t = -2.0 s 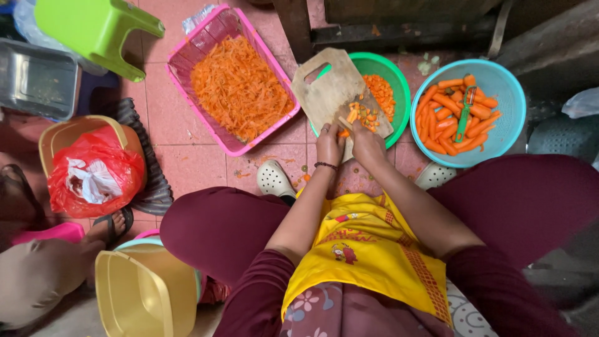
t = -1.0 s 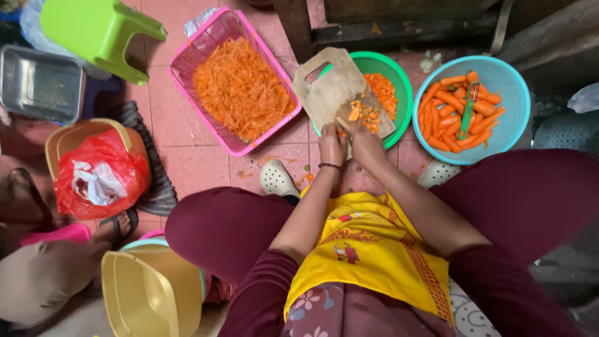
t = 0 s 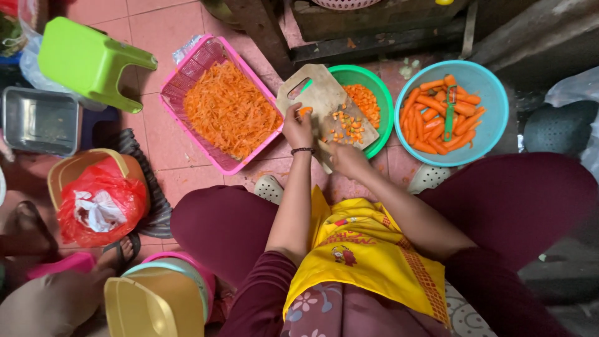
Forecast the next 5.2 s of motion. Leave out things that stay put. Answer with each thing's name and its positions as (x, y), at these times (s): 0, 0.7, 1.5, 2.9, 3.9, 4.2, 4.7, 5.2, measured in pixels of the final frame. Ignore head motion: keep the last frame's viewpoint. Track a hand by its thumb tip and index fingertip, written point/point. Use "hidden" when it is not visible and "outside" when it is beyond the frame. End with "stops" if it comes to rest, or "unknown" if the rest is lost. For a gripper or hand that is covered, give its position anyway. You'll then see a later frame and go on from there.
crinkle cutter with wooden handle: (326, 148) (330, 134) (327, 139) (342, 131) (341, 132) (341, 133) stops
short carrot piece: (305, 111) (327, 143) hidden (332, 141) stops
left hand: (309, 114)/(301, 105) (331, 144)/(325, 142) (327, 143)/(324, 142) (333, 147)/(329, 139) (325, 142)/(326, 141) (325, 144)/(325, 133) (336, 151)/(332, 140) (336, 150)/(333, 143)
right hand: (334, 159)/(331, 153) (343, 146)/(339, 136) (343, 149)/(337, 140) (355, 144)/(353, 134) (352, 146)/(352, 140) stops

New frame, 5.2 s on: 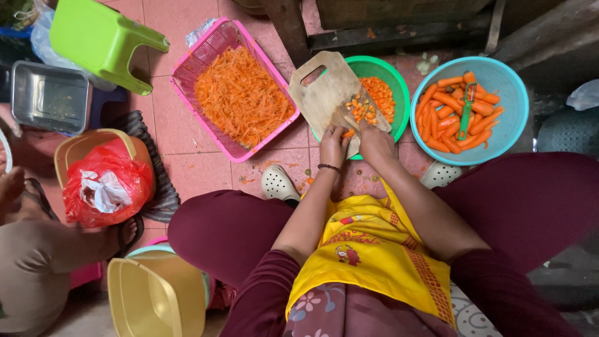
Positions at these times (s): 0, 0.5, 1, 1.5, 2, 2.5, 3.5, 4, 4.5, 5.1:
crinkle cutter with wooden handle: (352, 124) (348, 125) (342, 127) (352, 120) (347, 111) (358, 114) (459, 44) (482, 57) (480, 59) (471, 74)
wooden cutting board: (338, 102) (338, 102) (338, 102) (338, 102) (334, 104) (333, 103) (334, 114) stops
green vegetable peeler: (466, 111) (466, 111) (466, 111) (466, 111) (466, 111) (466, 111) (466, 111) (477, 125) hidden hidden
left hand: (350, 139)/(347, 132) (346, 140)/(343, 137) (343, 138)/(340, 138) (346, 138)/(346, 134) (324, 135)/(307, 120) (314, 132)/(300, 117) (466, 59)/(459, 65) (477, 56)/(478, 69) (449, 71)/(454, 73) (437, 119)/(431, 119)
right hand: (369, 138)/(363, 130) (362, 142)/(357, 129) (357, 141)/(353, 126) (364, 130)/(363, 126) (360, 112)/(365, 108) (371, 117)/(370, 109) (454, 58)/(467, 50) (476, 71)/(486, 67) (481, 78)/(493, 73) (467, 83)/(476, 79)

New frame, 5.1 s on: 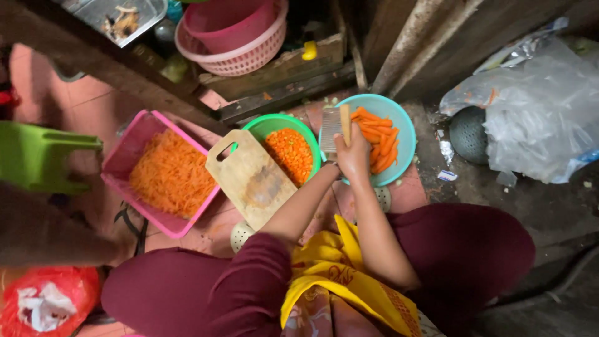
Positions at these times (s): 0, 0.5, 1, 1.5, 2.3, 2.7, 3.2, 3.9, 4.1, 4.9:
crinkle cutter with wooden handle: (336, 127) (293, 167) (264, 188) (267, 193) (288, 189) (298, 176) (284, 181) (269, 185) (260, 192) (271, 189)
peeled carrot: hidden (270, 201) (270, 201) (271, 206) (256, 203) (251, 203) (253, 207) (265, 196) (267, 201) (270, 202)
left hand: (339, 161)/(335, 162) (278, 205)/(271, 188) (277, 203)/(269, 195) (279, 206)/(272, 199) (257, 196)/(256, 186) (268, 203)/(266, 199) (295, 238)/(297, 227) (269, 201)/(261, 198) (276, 200)/(268, 194) (279, 205)/(270, 195)
right hand: (335, 136)/(343, 130) (300, 175)/(301, 165) (269, 198)/(269, 188) (279, 200)/(275, 193) (287, 195)/(291, 180) (299, 181)/(299, 168) (291, 188)/(290, 181) (276, 195)/(276, 186) (269, 200)/(268, 192) (278, 200)/(280, 191)

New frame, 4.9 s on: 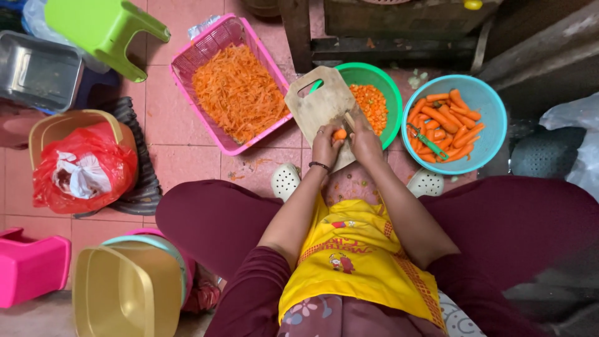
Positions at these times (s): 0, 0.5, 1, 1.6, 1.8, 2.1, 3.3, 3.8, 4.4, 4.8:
right hand: (352, 135)/(356, 127) (355, 140)/(353, 129) (353, 147)/(348, 122) (353, 139)/(349, 125) (354, 142)/(349, 126) (352, 142)/(349, 124) (359, 134)/(362, 124) (352, 137)/(353, 131) (353, 139)/(351, 134) (350, 142)/(351, 137)

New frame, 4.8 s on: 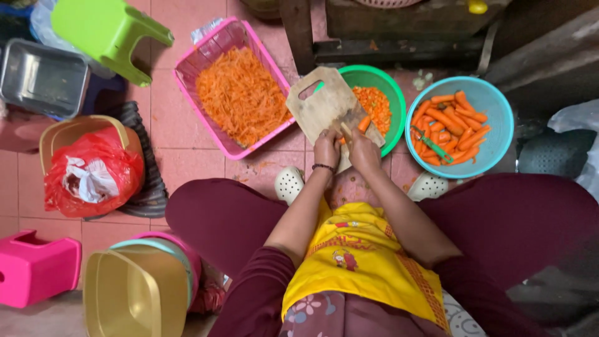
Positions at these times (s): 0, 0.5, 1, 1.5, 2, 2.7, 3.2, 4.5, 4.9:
crinkle cutter with wooden handle: (346, 130) (343, 128) (365, 116) (378, 114) (354, 119) (345, 126) (343, 131) (349, 124) (346, 123)
peeled carrot: (342, 140) (341, 138) (355, 136) (362, 116) (338, 133) (346, 139) (345, 146) (344, 135) (344, 135)
left hand: (340, 141)/(339, 139) (339, 140)/(337, 139) (350, 135)/(352, 135) (362, 120)/(359, 115) (342, 138)/(337, 129) (345, 139)/(341, 134) (341, 141)/(339, 139) (344, 137)/(343, 132) (342, 135)/(341, 132)
right hand: (353, 143)/(354, 138) (352, 142)/(352, 132) (368, 123)/(373, 114) (382, 121)/(388, 114) (358, 130)/(361, 121) (356, 142)/(355, 131) (353, 144)/(352, 138) (354, 139)/(356, 130) (354, 136)/(355, 125)

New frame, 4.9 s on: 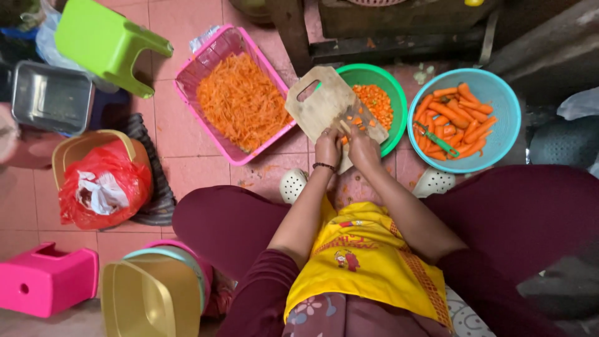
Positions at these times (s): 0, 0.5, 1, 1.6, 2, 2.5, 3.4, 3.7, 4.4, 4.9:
crinkle cutter with wooden handle: (344, 128) (343, 130) (336, 133) (398, 88) (415, 82) (420, 82) (371, 113) (366, 119) (368, 112) (359, 118)
left hand: (342, 141)/(341, 137) (339, 144)/(338, 143) (323, 132)/(330, 137) (346, 122)/(338, 108) (373, 103)/(373, 93) (376, 88)/(370, 95) (343, 121)/(322, 99) (339, 127)/(315, 105) (349, 128)/(343, 121) (351, 129)/(348, 121)
right hand: (352, 141)/(354, 130) (351, 144)/(351, 138) (338, 141)/(338, 133) (401, 97)/(404, 92) (417, 90)/(422, 86) (421, 88)/(427, 83) (375, 120)/(375, 114) (369, 128)/(374, 124) (369, 119)/(377, 108) (360, 132)/(363, 109)

